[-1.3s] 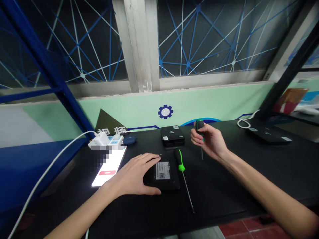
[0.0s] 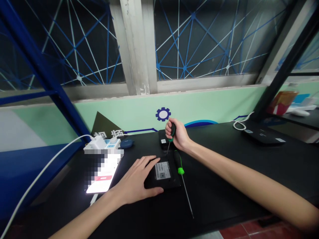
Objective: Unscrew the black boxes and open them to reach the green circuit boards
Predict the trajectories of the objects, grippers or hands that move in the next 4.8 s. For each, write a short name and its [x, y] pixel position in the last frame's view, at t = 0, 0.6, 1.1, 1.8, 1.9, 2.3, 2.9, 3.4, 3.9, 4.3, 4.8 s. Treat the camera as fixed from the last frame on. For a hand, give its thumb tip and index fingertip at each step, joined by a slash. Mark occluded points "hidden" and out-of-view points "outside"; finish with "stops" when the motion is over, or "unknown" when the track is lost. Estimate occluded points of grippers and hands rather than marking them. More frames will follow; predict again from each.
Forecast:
dark green and black screwdriver: [170, 137] [169, 138] [168, 139] [168, 141] [169, 141] [168, 142] [176, 133] [191, 151] [199, 163] [193, 167] [189, 168]
left hand: [162, 190]/[161, 160] [162, 192]/[161, 160] [162, 194]/[162, 160] [159, 200]/[163, 163] [159, 199]/[163, 163] [159, 201]/[163, 162] [159, 198]/[161, 163] [144, 165]/[142, 170] [143, 170]/[142, 176] [144, 169]/[143, 177] [146, 167]/[142, 177]
right hand: [168, 119]/[172, 126] [163, 118]/[167, 128] [161, 118]/[169, 126] [159, 124]/[167, 128] [159, 125]/[167, 128] [157, 124]/[166, 129] [170, 114]/[173, 120] [174, 139]/[180, 145] [179, 149]/[182, 153] [179, 148]/[182, 153] [178, 147]/[180, 150]

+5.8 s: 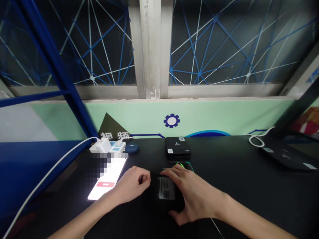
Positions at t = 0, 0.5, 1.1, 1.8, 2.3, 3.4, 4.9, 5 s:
black box cover with white label: [167, 191] [168, 191] [170, 179] [169, 150] stops
green circuit board: hidden hidden [167, 198] [167, 198] [167, 198] [168, 196] [189, 168] [190, 168]
right hand: [175, 217]/[160, 174] [179, 220]/[163, 182] [183, 200]/[173, 172] [175, 161]/[172, 144] [176, 161]/[172, 146] [180, 188]/[179, 186] [185, 171]/[197, 168] [185, 172]/[199, 169]

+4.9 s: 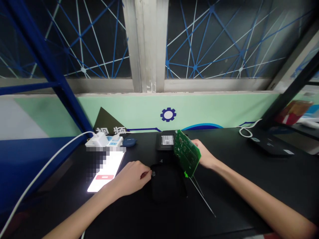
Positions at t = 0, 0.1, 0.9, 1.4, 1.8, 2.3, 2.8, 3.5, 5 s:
green circuit board: [187, 153] [189, 154] [192, 150] [192, 150] [189, 153] [188, 154] [183, 159] [181, 162] [167, 180]
left hand: [151, 171]/[140, 179] [150, 172]/[140, 178] [151, 172]/[140, 180] [151, 171]/[140, 180] [149, 171]/[138, 183] [148, 172]/[138, 184] [148, 173]/[136, 182] [147, 174]/[137, 179] [144, 173]/[138, 178]
right hand: [182, 160]/[194, 156] [183, 160]/[195, 157] [186, 151]/[185, 149] [183, 156]/[194, 157] [183, 160]/[195, 157] [182, 158]/[183, 156] [180, 162]/[182, 161] [179, 164]/[181, 162] [177, 176]/[176, 174]

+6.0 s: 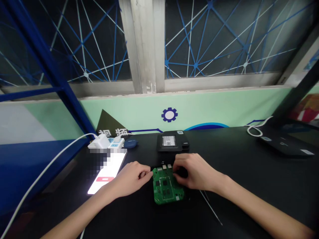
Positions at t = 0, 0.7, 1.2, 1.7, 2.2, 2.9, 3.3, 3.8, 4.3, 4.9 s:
black box cover with white label: [169, 143] [168, 143] [170, 153] [170, 177] [167, 184] [167, 184] [166, 182] [165, 183] [166, 183] [168, 183]
left hand: [153, 173]/[140, 179] [153, 172]/[140, 182] [150, 170]/[141, 181] [147, 170]/[139, 179] stops
right hand: [179, 174]/[178, 174] [169, 153]/[163, 135] [176, 166]/[170, 142] [182, 198]/[168, 169] [178, 209]/[165, 174] [176, 208]/[165, 176] [172, 208]/[159, 169] [166, 204]/[157, 169] [166, 205]/[157, 172] [175, 164]/[173, 160]

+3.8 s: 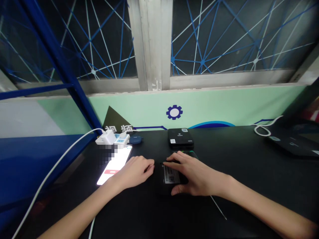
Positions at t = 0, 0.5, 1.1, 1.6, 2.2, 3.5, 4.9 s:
long lime green and black screwdriver: [212, 199] [212, 199] [212, 199] [196, 174] [197, 153] [189, 151] [187, 150]
left hand: [152, 166]/[146, 173] [152, 166]/[146, 173] [153, 167]/[145, 173] [153, 167]/[145, 173] [155, 164]/[146, 173] [168, 180]/[160, 164] [168, 179]/[160, 165]
right hand: [172, 197]/[163, 164] [172, 197]/[163, 167] [181, 160]/[179, 156] [189, 165]/[199, 169] [188, 145]/[200, 155] [194, 137]/[189, 150] [191, 141]/[188, 148]

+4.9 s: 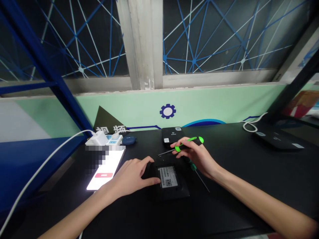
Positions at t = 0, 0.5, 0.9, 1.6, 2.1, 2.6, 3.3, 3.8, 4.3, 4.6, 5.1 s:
black box cover with white label: [168, 179] [168, 179] [168, 179] [168, 179] [168, 179] [166, 174] stops
long lime green and black screwdriver: [177, 149] [179, 148] [181, 147] [183, 149] [188, 143] [184, 149] [185, 149] [181, 149] stops
left hand: [161, 179]/[153, 166] [161, 179]/[154, 165] [161, 179]/[154, 165] [160, 185]/[155, 164] [160, 183]/[154, 164] [155, 173]/[154, 160] [155, 175]/[161, 167] [154, 174]/[159, 167] [152, 169]/[156, 165] [152, 168]/[157, 160] [152, 169]/[159, 161]
right hand: [182, 140]/[180, 147] [183, 137]/[180, 145] [183, 139]/[183, 146] [183, 142]/[184, 148] [192, 132]/[191, 140] [185, 136]/[185, 145] [186, 136]/[185, 145] [184, 140]/[183, 147] stops

